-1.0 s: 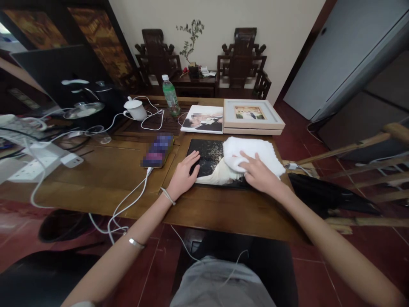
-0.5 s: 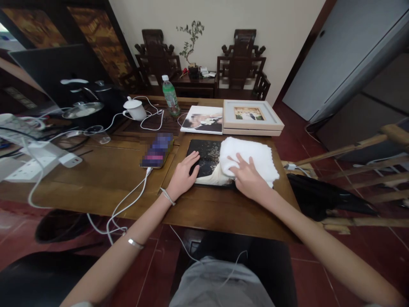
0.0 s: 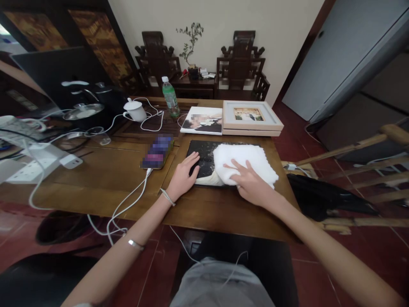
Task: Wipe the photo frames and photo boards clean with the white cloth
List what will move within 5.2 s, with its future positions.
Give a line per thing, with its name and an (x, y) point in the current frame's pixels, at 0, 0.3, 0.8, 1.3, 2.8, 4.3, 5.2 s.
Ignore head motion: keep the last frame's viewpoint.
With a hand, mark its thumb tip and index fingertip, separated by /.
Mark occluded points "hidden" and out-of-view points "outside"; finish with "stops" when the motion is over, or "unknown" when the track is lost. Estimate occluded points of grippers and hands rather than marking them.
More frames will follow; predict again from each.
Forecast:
white cloth: (245, 165) (243, 145) (236, 178) (248, 152) (261, 156) (265, 174) (257, 185)
right hand: (243, 185)/(227, 184) (237, 157)/(225, 153) (235, 203)/(220, 202) (241, 168)/(229, 163) (249, 167)/(240, 161) (269, 197)/(253, 198) (265, 213)/(250, 218)

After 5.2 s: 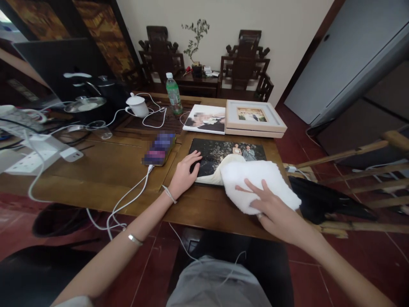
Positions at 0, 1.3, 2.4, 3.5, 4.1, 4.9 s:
white cloth: (259, 186) (255, 153) (240, 124) (309, 140) (269, 170) (263, 172)
large wedding photo board with white back and stand: (229, 164) (229, 164) (217, 126) (249, 175) (231, 168) (228, 168)
left hand: (199, 163)/(204, 159) (200, 163)/(205, 159) (204, 163)/(209, 162) (200, 159)/(201, 154) (199, 159)/(198, 156) (198, 163)/(191, 163)
right hand: (266, 214)/(250, 218) (256, 169)/(241, 166) (232, 155)/(235, 169) (358, 135)/(317, 143) (276, 192)/(270, 201) (262, 191)/(247, 192)

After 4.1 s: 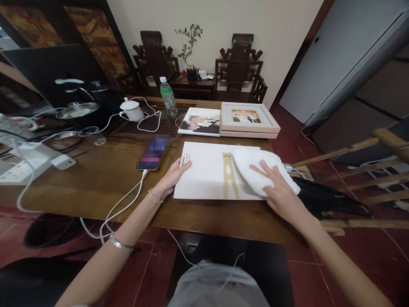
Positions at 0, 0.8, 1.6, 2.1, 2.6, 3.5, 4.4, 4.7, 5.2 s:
white cloth: (264, 171) (258, 173) (251, 149) (260, 182) (253, 153) (255, 154) (254, 158) (254, 148) (258, 175)
left hand: (194, 162)/(193, 159) (194, 166)/(186, 167) (203, 170)/(200, 156) (203, 171)/(200, 156) (203, 171)/(200, 155) (201, 171)/(200, 157) stops
right hand: (271, 193)/(265, 202) (257, 192)/(243, 194) (250, 163)/(236, 161) (259, 206)/(244, 203) (242, 166)/(236, 164) (249, 170)/(242, 170) (254, 178)/(241, 175) (260, 167)/(243, 165) (263, 199)/(239, 193)

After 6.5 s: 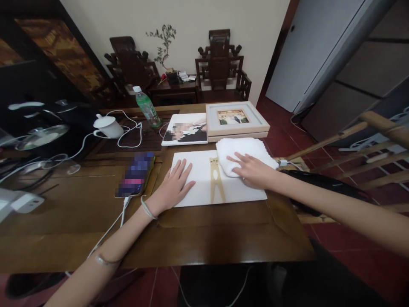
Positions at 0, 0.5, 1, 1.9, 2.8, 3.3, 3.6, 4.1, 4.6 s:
white cloth: (245, 156) (250, 171) (262, 195) (258, 186) (254, 180) (248, 163) (248, 166) (258, 189) (242, 152)
left hand: (194, 183)/(192, 165) (194, 183)/(191, 165) (194, 183)/(192, 165) (191, 181)/(187, 163) (189, 178)/(187, 163) (185, 180)/(185, 168) (185, 182)/(184, 169) (184, 179)/(185, 165) (184, 178)/(186, 165)
right hand: (245, 174)/(232, 171) (246, 189)/(230, 185) (255, 218)/(238, 216) (260, 212)/(238, 209) (252, 200)/(234, 198) (252, 185)/(241, 187) (252, 187)/(240, 188) (254, 214)/(233, 208) (242, 170)/(226, 166)

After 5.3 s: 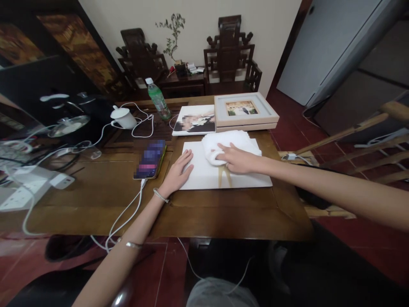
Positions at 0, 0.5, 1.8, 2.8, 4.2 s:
white cloth: (231, 148) (232, 170) (218, 158) (210, 173) (261, 157)
left hand: (194, 165)/(195, 154) (194, 165)/(196, 153) (192, 164)/(195, 153) (183, 158)/(183, 143) (194, 165)/(196, 152)
right hand: (231, 163)/(216, 163) (229, 193)/(212, 189) (208, 178)/(200, 175) (202, 201)/(194, 199) (263, 181)/(248, 180)

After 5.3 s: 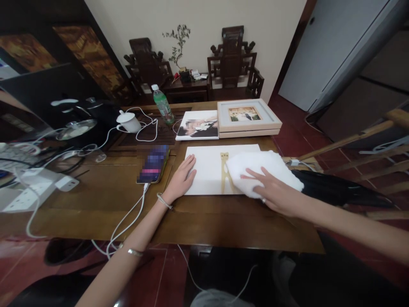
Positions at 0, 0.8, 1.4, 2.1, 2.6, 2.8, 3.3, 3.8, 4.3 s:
white cloth: (262, 172) (270, 187) (251, 145) (263, 171) (244, 167) (246, 185) (235, 153) (234, 175) (229, 164)
right hand: (268, 196)/(253, 198) (275, 212)/(254, 208) (246, 153)/(242, 155) (258, 181)/(257, 185) (246, 191)/(222, 186) (250, 211)/(223, 209) (234, 170)/(214, 167) (235, 197)/(213, 194) (225, 189)/(209, 181)

